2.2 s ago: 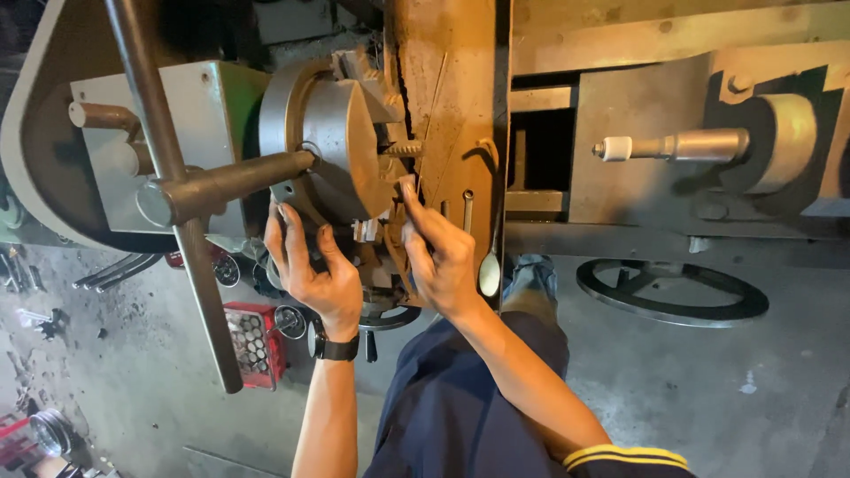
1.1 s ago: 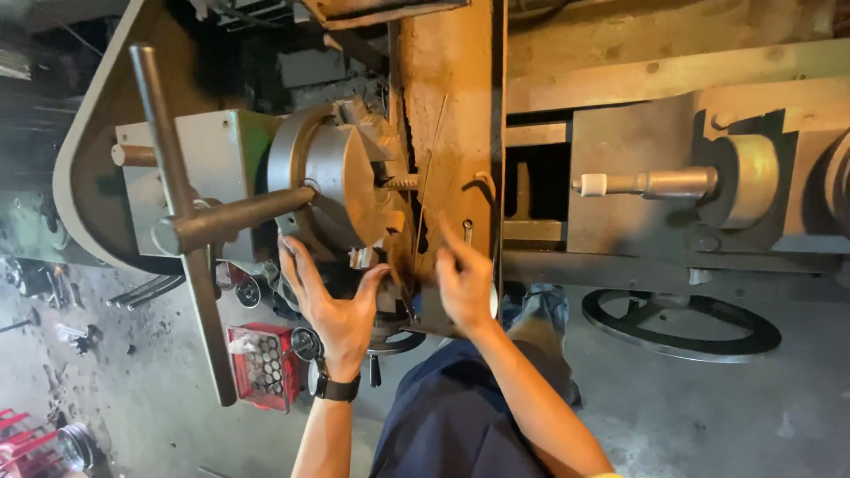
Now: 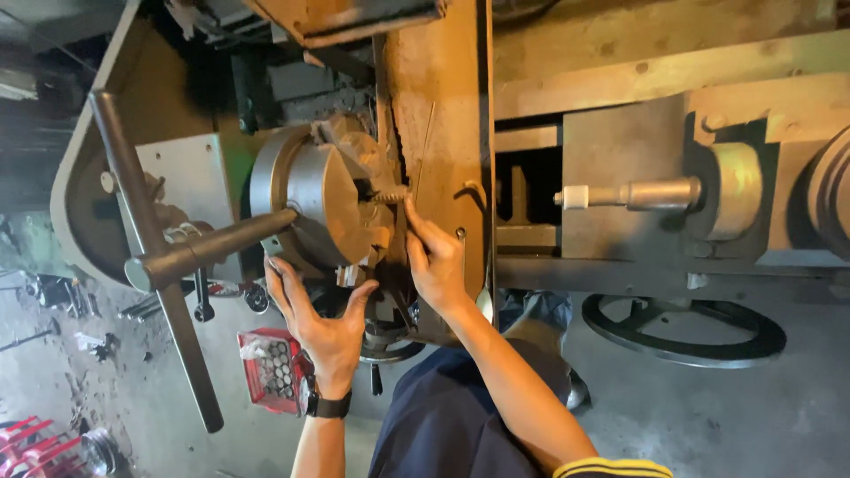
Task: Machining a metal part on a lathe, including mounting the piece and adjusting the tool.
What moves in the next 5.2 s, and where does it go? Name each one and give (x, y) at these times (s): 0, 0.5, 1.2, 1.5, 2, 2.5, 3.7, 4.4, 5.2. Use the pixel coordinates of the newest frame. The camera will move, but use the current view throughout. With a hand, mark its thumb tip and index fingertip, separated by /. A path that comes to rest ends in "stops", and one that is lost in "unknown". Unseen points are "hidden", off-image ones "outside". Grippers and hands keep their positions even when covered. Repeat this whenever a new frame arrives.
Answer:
strip of sandpaper: (408, 198) (403, 197) (410, 193) (410, 201) (412, 198) (411, 185) (364, 150) stops
right hand: (411, 224)/(406, 190) (411, 224)/(406, 188) (412, 218)/(411, 187) (414, 220)/(414, 189) (417, 215)/(418, 186) (411, 218)/(413, 185) (389, 194)/(378, 162) stops

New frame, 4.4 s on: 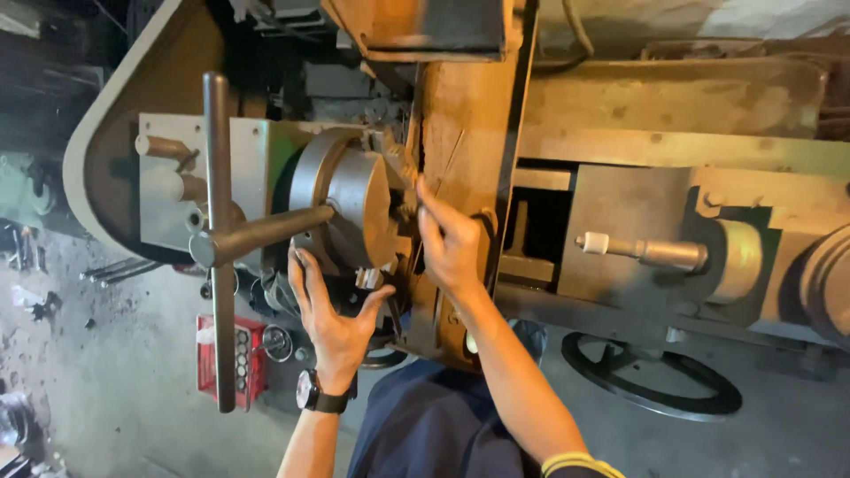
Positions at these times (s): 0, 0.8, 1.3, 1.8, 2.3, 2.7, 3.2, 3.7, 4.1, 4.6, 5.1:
strip of sandpaper: (404, 165) (405, 171) (426, 197) (563, 400) (824, 440) hidden hidden hidden hidden hidden hidden
left hand: (387, 285)/(302, 246) (386, 286)/(299, 248) (385, 296)/(296, 257) (545, 389)/(557, 378) (689, 428)/(695, 404) (592, 395)/(594, 377) (333, 348)/(310, 332) (337, 270)/(273, 242) (335, 264)/(299, 236) stops
right hand: (423, 205)/(423, 179) (420, 208)/(420, 180) (438, 229)/(440, 201) (577, 417)/(563, 401) outside/(747, 458) (826, 325)/(831, 325) (472, 228)/(482, 187) (474, 177)/(491, 156) (451, 159)/(452, 149) (435, 224)/(450, 186) (403, 218)/(438, 164)

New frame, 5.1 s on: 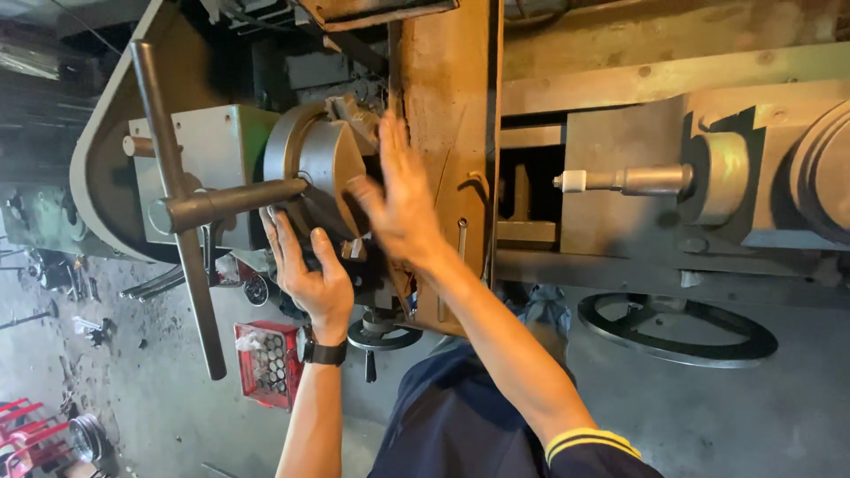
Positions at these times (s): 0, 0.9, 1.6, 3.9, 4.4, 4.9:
T-handle chuck key: (199, 208) (199, 208) (199, 208) hidden (208, 198) (225, 172)
round metal pulley workpiece: (823, 170) (823, 170) outside (401, 172) (394, 175) (404, 174)
left hand: (316, 230)/(277, 207) (466, 320)/(452, 291) (347, 356)/(343, 335) unknown
right hand: (372, 181)/(397, 120) (513, 287)/(532, 270) (812, 223)/outside (405, 210)/(412, 135) (409, 204)/(410, 137) (415, 185)/(422, 165)

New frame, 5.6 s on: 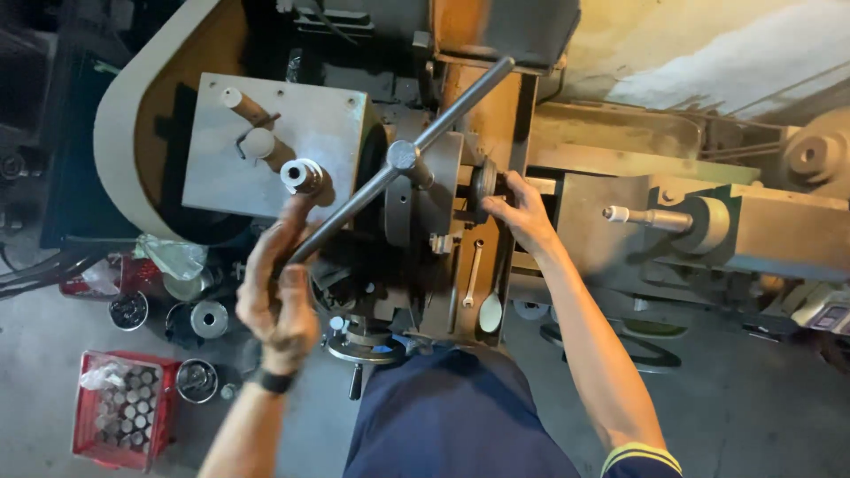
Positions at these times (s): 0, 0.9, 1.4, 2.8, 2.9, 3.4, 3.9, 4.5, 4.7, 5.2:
T-handle chuck key: (405, 158) (392, 129) (417, 133) (563, 253) (559, 255) (567, 264) (558, 259) (564, 272) (572, 272) (611, 222)
left hand: (316, 277)/(316, 241) (251, 40)/(287, 35) outside/(350, 9) (404, 281)/(385, 259) (400, 274)/(377, 253) (436, 111)/(413, 99) (406, 252)/(385, 230) (426, 147)/(409, 119) (426, 144)/(399, 114) (424, 139)/(396, 111)
right hand: (486, 203)/(488, 184) (537, 141)/(533, 125) (398, 203)/(402, 144) (542, 271)/(549, 260) (538, 272)/(546, 261) (547, 283)/(556, 271) (537, 280)/(546, 268) (546, 290)/(553, 279) (558, 285)/(563, 281) (610, 216)/(611, 231)

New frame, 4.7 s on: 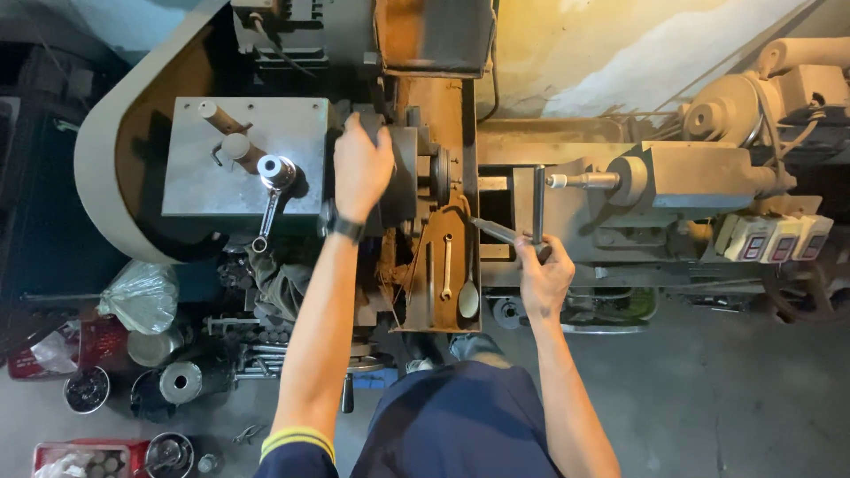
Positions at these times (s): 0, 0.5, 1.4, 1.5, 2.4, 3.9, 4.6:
T-handle chuck key: (534, 242) (557, 189) (568, 175) (573, 187) (526, 218) (542, 221) (482, 145)
left hand: (386, 133)/(360, 112) (384, 129)/(358, 109) (385, 126)/(360, 118) (387, 120)/(366, 121) (379, 226)/(356, 203) (381, 158)/(369, 136) (379, 188)/(347, 158)
right hand: (521, 240)/(524, 238) (551, 172)/(554, 185) (554, 159)/(560, 174) (558, 174)/(562, 187) (509, 215)/(513, 207) (523, 213)/(529, 204) (464, 151)/(470, 137)

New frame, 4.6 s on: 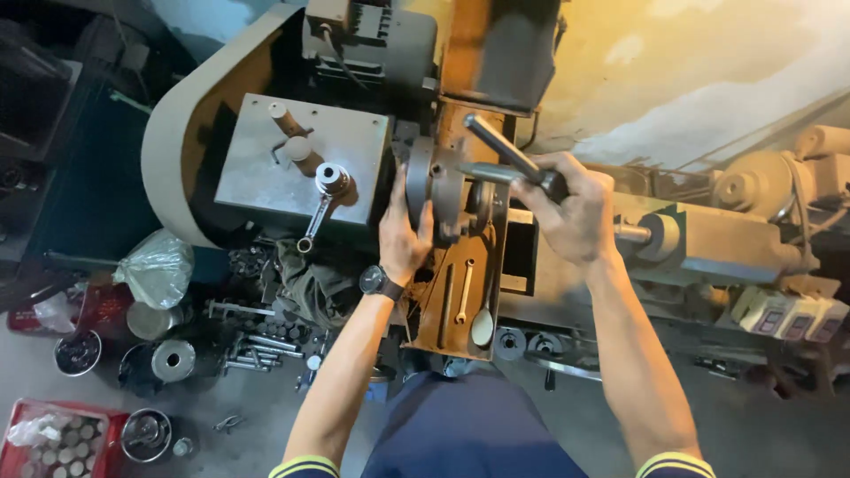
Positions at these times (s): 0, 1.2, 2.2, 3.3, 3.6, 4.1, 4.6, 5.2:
T-handle chuck key: (539, 179) (450, 92) (633, 204) (499, 192) (455, 166) (450, 136) (444, 123) (594, 157)
left hand: (425, 202)/(401, 169) (399, 124)/(397, 116) (435, 135)/(417, 136) (418, 248)/(394, 217) (429, 275)/(411, 241) (403, 132)/(389, 136) (401, 135)/(408, 94) (436, 141)/(417, 143)
right hand: (521, 182)/(529, 169) (463, 105)/(493, 82) (602, 203)/(612, 190) (485, 197)/(496, 184) (453, 174)/(455, 157) (471, 153)/(505, 137) (439, 145)/(457, 119) (561, 157)/(574, 157)

